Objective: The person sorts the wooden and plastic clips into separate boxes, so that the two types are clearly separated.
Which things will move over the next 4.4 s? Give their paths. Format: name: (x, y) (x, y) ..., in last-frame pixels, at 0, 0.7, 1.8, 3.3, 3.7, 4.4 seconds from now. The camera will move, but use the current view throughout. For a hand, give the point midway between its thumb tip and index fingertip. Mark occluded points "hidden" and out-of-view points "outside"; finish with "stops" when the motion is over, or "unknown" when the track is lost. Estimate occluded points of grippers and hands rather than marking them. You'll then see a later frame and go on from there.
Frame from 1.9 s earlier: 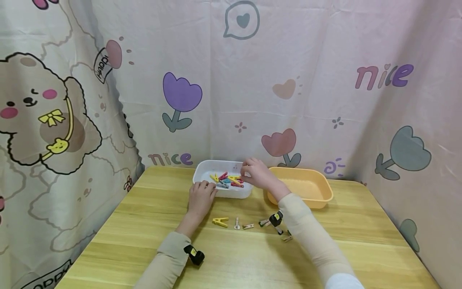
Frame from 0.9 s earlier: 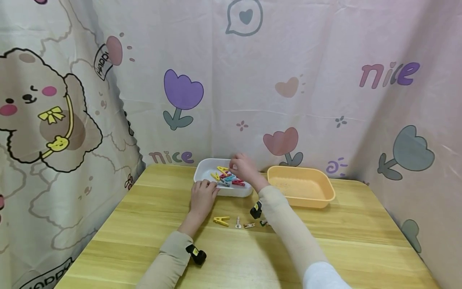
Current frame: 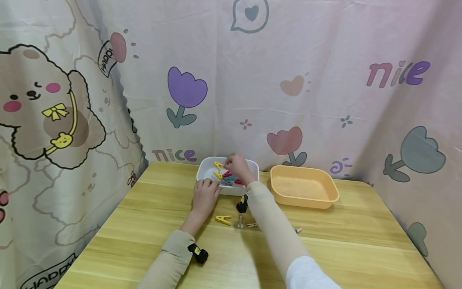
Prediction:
yellow plastic clip: (219, 165) (218, 176) stops
right hand: (220, 167) (217, 170) (226, 172) (226, 199) (223, 211) (225, 219)

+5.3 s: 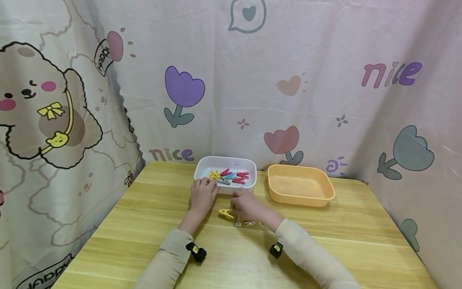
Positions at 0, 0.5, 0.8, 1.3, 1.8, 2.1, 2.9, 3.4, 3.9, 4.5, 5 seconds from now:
yellow plastic clip: (227, 214) (234, 202) (236, 194) (237, 181) (236, 171) (232, 167) (220, 160) (218, 157) (216, 158) (216, 170) (216, 170)
right hand: (227, 213) (236, 201) (238, 193) (239, 181) (238, 170) (234, 167) (222, 159) (219, 157) (217, 158) (218, 154) (220, 153)

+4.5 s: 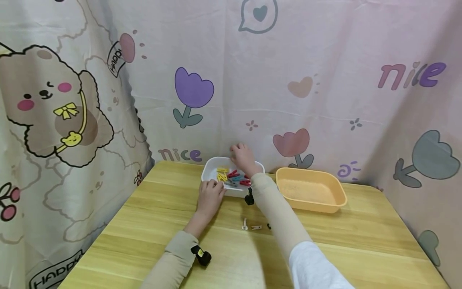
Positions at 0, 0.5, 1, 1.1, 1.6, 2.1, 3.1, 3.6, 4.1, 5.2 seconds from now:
left hand: (220, 190) (219, 190) (220, 190) (220, 190) (220, 189) (219, 189) (224, 196) (231, 203) (237, 213) (241, 227)
right hand: (226, 155) (228, 155) (236, 155) (237, 155) (246, 156) (258, 157) (290, 170) (307, 182) (315, 192) (318, 201)

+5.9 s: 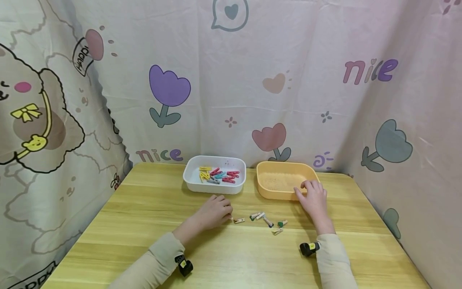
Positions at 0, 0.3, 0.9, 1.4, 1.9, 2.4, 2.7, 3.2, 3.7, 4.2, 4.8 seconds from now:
wooden clip with white decoration: (231, 218) (230, 216) (233, 209) (238, 199) (245, 189) (253, 178) (256, 172) (260, 166) (263, 161) (265, 161) (269, 164)
left hand: (226, 218) (225, 215) (228, 207) (233, 198) (240, 189) (248, 177) (252, 171) (254, 163) (257, 159) (259, 159) (261, 161)

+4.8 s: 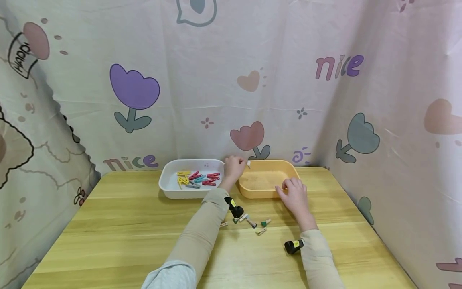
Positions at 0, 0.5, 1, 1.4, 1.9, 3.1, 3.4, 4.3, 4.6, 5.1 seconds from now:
wooden clip with white decoration: (248, 164) (251, 180) stops
left hand: (241, 161) (239, 162) (236, 165) (230, 170) (225, 180) (220, 214) (217, 224) (213, 230) (215, 228) (220, 220)

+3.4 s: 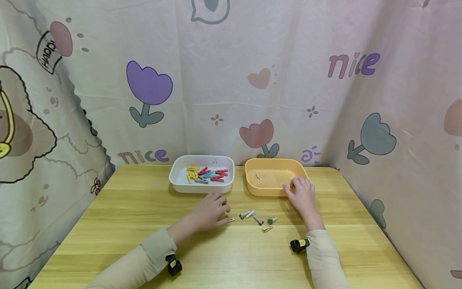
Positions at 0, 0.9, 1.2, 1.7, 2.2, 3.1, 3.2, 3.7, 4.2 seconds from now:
wooden clip with red decoration: (230, 220) (230, 220) (231, 220) (232, 215) (236, 204) (246, 182) (247, 180) (253, 171) (254, 169)
left hand: (224, 218) (220, 224) (221, 222) (227, 215) (232, 205) (242, 182) (243, 181) (248, 174) (250, 170)

